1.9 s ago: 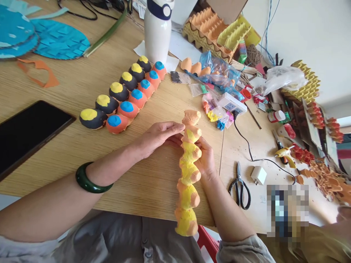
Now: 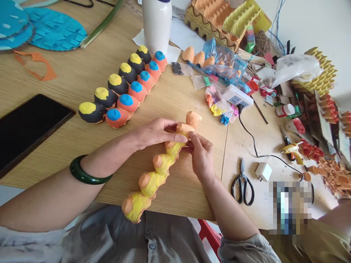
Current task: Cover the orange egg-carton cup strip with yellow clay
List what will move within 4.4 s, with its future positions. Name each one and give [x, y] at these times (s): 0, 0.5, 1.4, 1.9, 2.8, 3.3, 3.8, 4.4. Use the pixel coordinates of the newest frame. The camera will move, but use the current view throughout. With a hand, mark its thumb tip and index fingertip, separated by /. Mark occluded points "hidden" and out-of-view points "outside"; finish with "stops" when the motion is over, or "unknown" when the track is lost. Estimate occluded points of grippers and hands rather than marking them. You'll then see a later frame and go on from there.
orange egg-carton strip coated in yellow clay: [163, 163] [178, 158] [182, 158] [182, 155] [180, 161] stops
small clear plastic bag of yellow clay: [216, 110] [216, 110] [216, 110] [216, 110] [222, 109] [221, 105] [193, 118] [183, 113]
left hand: [191, 139]/[191, 132] [188, 136]/[190, 125] [188, 134]/[190, 129] [186, 124]/[186, 119] [186, 124]/[184, 120] [187, 125]/[189, 121] [192, 125]/[191, 128] [185, 115]/[186, 119]
right hand: [190, 129]/[184, 142] [196, 129]/[190, 130] [197, 129]/[191, 128] [197, 124]/[192, 137] [228, 112]/[228, 105] [236, 109]/[229, 108] [186, 143]/[179, 137] [222, 123]/[221, 117]

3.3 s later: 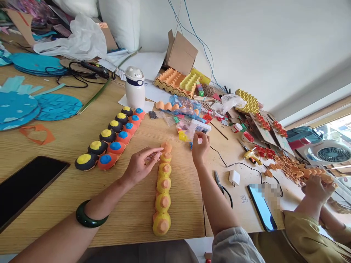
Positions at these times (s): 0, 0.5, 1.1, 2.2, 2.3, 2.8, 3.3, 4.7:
small clear plastic bag of yellow clay: [185, 135] [162, 151] [157, 148] [170, 151] [170, 151] [160, 155] [165, 162] [166, 168]
left hand: [163, 154]/[164, 150] [165, 153]/[167, 155] [160, 147]/[162, 149] [168, 161]/[168, 151] [168, 161]/[169, 152] [157, 159]/[165, 148] [164, 161]/[163, 163] [166, 168]/[166, 166]
right hand: [196, 135]/[193, 135] [164, 168]/[158, 164] [193, 146]/[191, 141] [167, 160]/[164, 161] [167, 160]/[164, 161] [161, 167]/[158, 167] [167, 164]/[169, 165] [171, 153]/[172, 156]

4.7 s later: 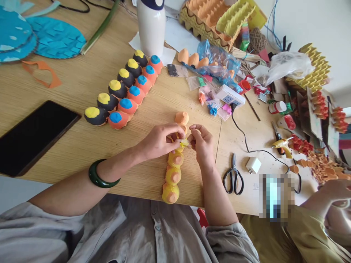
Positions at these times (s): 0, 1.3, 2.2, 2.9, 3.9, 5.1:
small clear plastic bag of yellow clay: [183, 142] [178, 124] [181, 129] [181, 131] [179, 130] [183, 133]
left hand: [183, 142]/[183, 140] [182, 125]/[178, 125] [184, 132]/[179, 129] [184, 133]/[178, 131] [188, 136]/[179, 128] [188, 137]/[184, 138]
right hand: [190, 125]/[191, 129] [193, 129]/[194, 126] [186, 131]/[187, 132] [185, 131]/[185, 133] [177, 138]/[180, 130] [185, 136]/[185, 133]

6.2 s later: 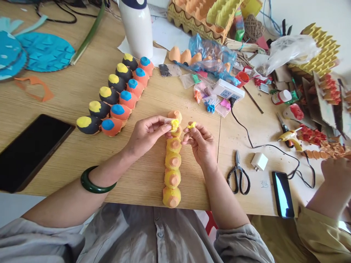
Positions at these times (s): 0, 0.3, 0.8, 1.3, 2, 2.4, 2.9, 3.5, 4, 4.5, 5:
small clear plastic bag of yellow clay: [174, 125] [174, 126] [175, 126] [175, 127] [175, 127] [175, 128] [173, 134] [177, 131] [181, 129] [180, 129] [177, 130]
small piece of yellow clay: [192, 125] [193, 129] [190, 128] [197, 135] [196, 130] [193, 134] [189, 140] [192, 139] [193, 139] [194, 138] [190, 141]
left hand: [175, 125]/[173, 125] [175, 126]/[173, 125] [176, 127]/[174, 126] [177, 127]/[174, 126] [176, 127]/[174, 127] [175, 129]/[175, 128] [178, 134]/[178, 129] [178, 133]/[178, 129] [177, 133]/[176, 133] [178, 132]/[174, 133] [178, 132]/[172, 133]
right hand: [192, 127]/[190, 125] [200, 121]/[188, 128] [193, 127]/[190, 123] [197, 137]/[196, 133] [198, 122]/[194, 126] [193, 125]/[190, 125] [176, 138]/[179, 137] [177, 136]/[182, 137] [178, 134]/[184, 137] [182, 135]/[187, 138] [179, 137]/[182, 141]

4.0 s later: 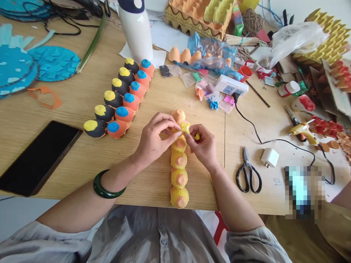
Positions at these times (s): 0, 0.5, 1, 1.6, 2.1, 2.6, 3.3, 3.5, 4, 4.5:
small clear plastic bag of yellow clay: [184, 127] [184, 128] [180, 129] [180, 128] [180, 128] [183, 124] [173, 129] [169, 125] [172, 131] [172, 132]
small piece of yellow clay: [197, 137] [199, 136] [195, 139] [193, 139] [193, 139] [195, 132] [197, 123] [198, 124] [198, 125] [195, 131]
left hand: [181, 132]/[180, 132] [182, 131]/[178, 132] [182, 130]/[176, 132] [181, 128]/[175, 130] [183, 127]/[173, 131] [178, 123]/[174, 119] [181, 136]/[182, 126] [176, 132]/[181, 123] [177, 135]/[184, 128] [177, 136]/[183, 130]
right hand: [182, 132]/[188, 136] [186, 134]/[191, 136] [183, 136]/[187, 139] [180, 135]/[184, 138] [178, 135]/[185, 134] [184, 129]/[186, 132] [197, 125]/[197, 119] [199, 123]/[199, 122] [198, 127]/[197, 125] [194, 130]/[190, 128]

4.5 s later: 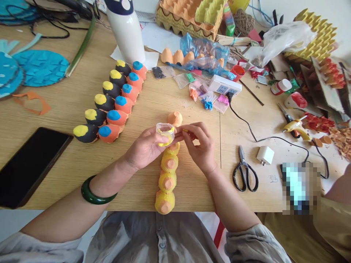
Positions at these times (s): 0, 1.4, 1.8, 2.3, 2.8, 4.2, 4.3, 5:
small clear plastic bag of yellow clay: [166, 134] [165, 132] [172, 137] [174, 139] [168, 134] [170, 134] [170, 133] [167, 129]
small piece of yellow clay: [189, 132] [194, 129] [193, 130] [188, 129] [204, 127] [179, 137] [181, 134] [192, 127]
left hand: [171, 139]/[176, 132] [169, 135]/[178, 129] [178, 143]/[187, 136] [176, 146]/[187, 131] [175, 139]/[185, 130] [170, 134]/[178, 120] [170, 133]/[178, 119] [169, 131]/[174, 116]
right hand: [188, 131]/[184, 129] [195, 131]/[193, 127] [191, 132]/[187, 129] [192, 130]/[187, 128] [198, 131]/[196, 123] [179, 140]/[177, 133] [182, 139]/[180, 134] [193, 123]/[187, 128]

